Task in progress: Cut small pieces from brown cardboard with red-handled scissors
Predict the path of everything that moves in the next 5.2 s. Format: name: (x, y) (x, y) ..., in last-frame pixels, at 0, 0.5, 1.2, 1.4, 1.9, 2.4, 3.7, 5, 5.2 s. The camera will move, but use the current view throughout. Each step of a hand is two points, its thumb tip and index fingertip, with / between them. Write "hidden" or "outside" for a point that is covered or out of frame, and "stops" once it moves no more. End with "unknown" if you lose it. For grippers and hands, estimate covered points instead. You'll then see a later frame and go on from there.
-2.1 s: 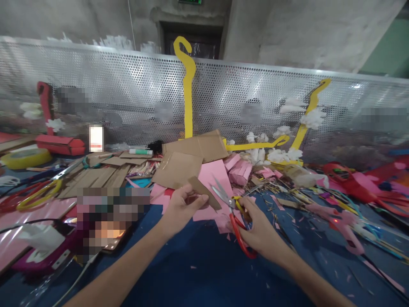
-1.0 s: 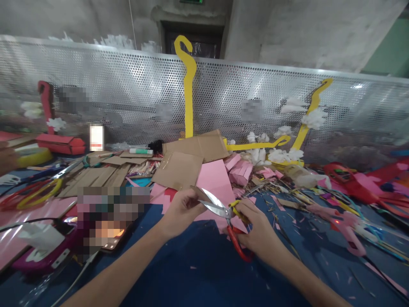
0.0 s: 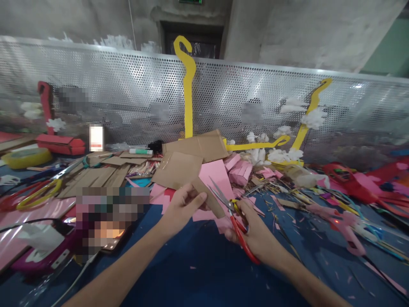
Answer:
small brown cardboard strip: (208, 197) (203, 198) (196, 188) (202, 189) (202, 193) (202, 195) stops
left hand: (208, 195)/(208, 193) (202, 189)/(204, 188) (197, 182)/(194, 194) (201, 186)/(198, 193) (211, 200)/(210, 199) (210, 201)/(210, 199) (206, 194)/(205, 197) (208, 200)/(211, 200) (208, 200)/(212, 199)
right hand: (225, 228)/(232, 216) (229, 219)/(233, 212) (227, 221)/(233, 218) (225, 224)/(232, 220) (228, 226)/(232, 218) (227, 226)/(235, 222) (226, 225)/(236, 215) (227, 226)/(235, 225) (227, 229)/(235, 228)

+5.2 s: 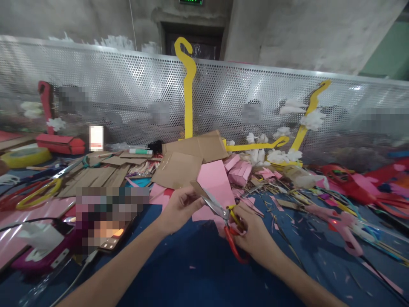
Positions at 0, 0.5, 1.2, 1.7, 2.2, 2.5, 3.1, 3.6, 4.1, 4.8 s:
small brown cardboard strip: (204, 196) (205, 197) (205, 201) (206, 198) (205, 194) (205, 198) (207, 201) (208, 203) stops
left hand: (208, 200)/(211, 199) (208, 200)/(211, 200) (213, 208)/(217, 211) (213, 208)/(214, 207) (209, 200)/(210, 202) (208, 202)/(211, 205) (209, 204)/(213, 206) (211, 204)/(213, 207) stops
right hand: (226, 229)/(235, 228) (224, 231)/(233, 231) (225, 230)/(231, 224) (225, 228)/(234, 224) (229, 225)/(229, 208) (231, 228)/(231, 217) (225, 229)/(233, 226) (221, 232)/(231, 229) stops

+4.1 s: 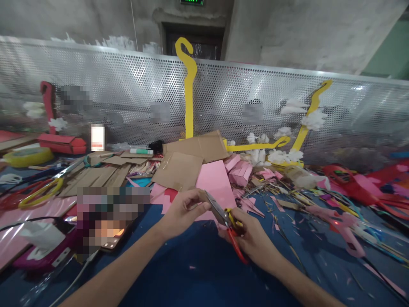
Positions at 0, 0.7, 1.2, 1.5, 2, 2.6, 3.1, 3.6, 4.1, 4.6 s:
red-and-yellow-handled scissors: (228, 223) (230, 222) (240, 206) (238, 206) (234, 208) (230, 209) (228, 212) (228, 212) (228, 215) (229, 216)
small brown cardboard strip: (209, 205) (211, 204) (203, 197) (201, 196) (200, 198) (199, 191) (199, 202) (200, 207) stops
left hand: (211, 205)/(213, 207) (212, 205)/(214, 209) (204, 190)/(202, 194) (202, 188)/(198, 194) (200, 188)/(199, 193) (200, 194)/(202, 194) (207, 200)/(212, 202) (207, 208)/(215, 211) stops
right hand: (220, 233)/(233, 231) (221, 231)/(234, 231) (232, 213)/(236, 213) (232, 215)/(233, 209) (225, 222)/(229, 212) (224, 224)/(232, 219) (229, 221)/(233, 217) (231, 223)/(233, 217) (230, 225)/(237, 221) (230, 227)/(239, 225)

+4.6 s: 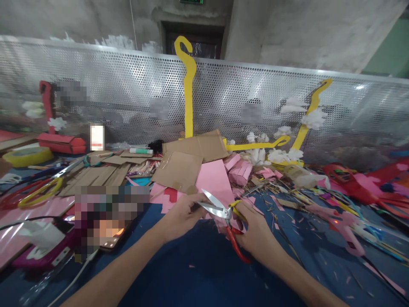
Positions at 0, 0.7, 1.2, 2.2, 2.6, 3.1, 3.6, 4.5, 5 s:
red-and-yellow-handled scissors: (228, 215) (236, 209) (239, 206) (235, 204) (232, 206) (212, 184) (212, 194) (210, 196) (211, 198)
small brown cardboard strip: (199, 206) (198, 202) (201, 195) (213, 198) (207, 202) (195, 196) (195, 187) (198, 191) (199, 193)
left hand: (206, 209)/(215, 212) (207, 199)/(211, 206) (204, 194)/(209, 194) (209, 199)/(209, 192) (210, 201)/(209, 201) (193, 182)/(189, 188) (193, 183)/(194, 182) (196, 186)/(194, 188) (196, 185)/(198, 188)
right hand: (229, 226)/(238, 224) (230, 218)/(244, 221) (231, 214)/(236, 207) (227, 216)/(231, 207) (224, 216)/(232, 213) (209, 193)/(213, 189) (209, 207)/(213, 199) (213, 212)/(214, 203) (213, 212)/(220, 209)

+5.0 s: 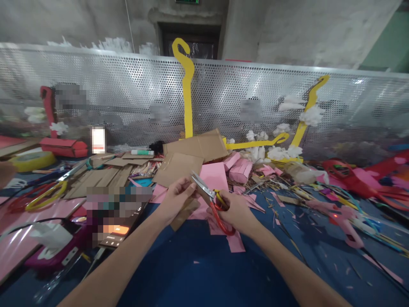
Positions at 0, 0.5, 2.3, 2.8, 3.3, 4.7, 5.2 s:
red-and-yellow-handled scissors: (213, 196) (211, 197) (224, 186) (222, 187) (221, 188) (211, 195) (210, 197)
small brown cardboard strip: (201, 191) (200, 192) (198, 198) (188, 196) (188, 191) (184, 175) (182, 175)
left hand: (198, 184)/(200, 187) (196, 183)/(197, 185) (198, 188)/(196, 190) (187, 180)/(184, 185) (192, 180)/(191, 184) (188, 177)/(189, 176) (188, 181)/(190, 179)
right hand: (215, 209)/(222, 207) (215, 211)/(218, 208) (216, 194)/(221, 193) (215, 197)/(219, 194) (215, 195)/(218, 195) (212, 208)/(214, 202) (211, 212)/(215, 206)

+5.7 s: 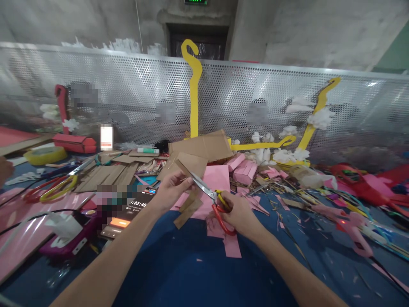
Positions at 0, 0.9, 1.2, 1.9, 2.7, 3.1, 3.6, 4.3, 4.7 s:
red-and-yellow-handled scissors: (215, 198) (216, 196) (214, 199) (214, 200) (215, 193) (213, 194) (214, 195) (224, 188) (220, 190)
small brown cardboard strip: (189, 174) (190, 176) (195, 180) (194, 181) (197, 181) (196, 182) (196, 183) (190, 183) (187, 172)
left hand: (193, 180)/(195, 179) (195, 183)/(196, 181) (198, 188)/(199, 186) (197, 187)/(199, 186) (197, 183)/(198, 183) (197, 186)/(199, 185) (196, 186)/(199, 186) (191, 176)/(196, 173) (192, 177)/(192, 179)
right hand: (218, 212)/(222, 208) (214, 214)/(217, 200) (213, 214)/(217, 206) (214, 214)/(223, 211) (213, 212)/(217, 196) (218, 208)/(217, 199) (219, 208)/(222, 207) (214, 207)/(220, 194) (213, 209)/(220, 198)

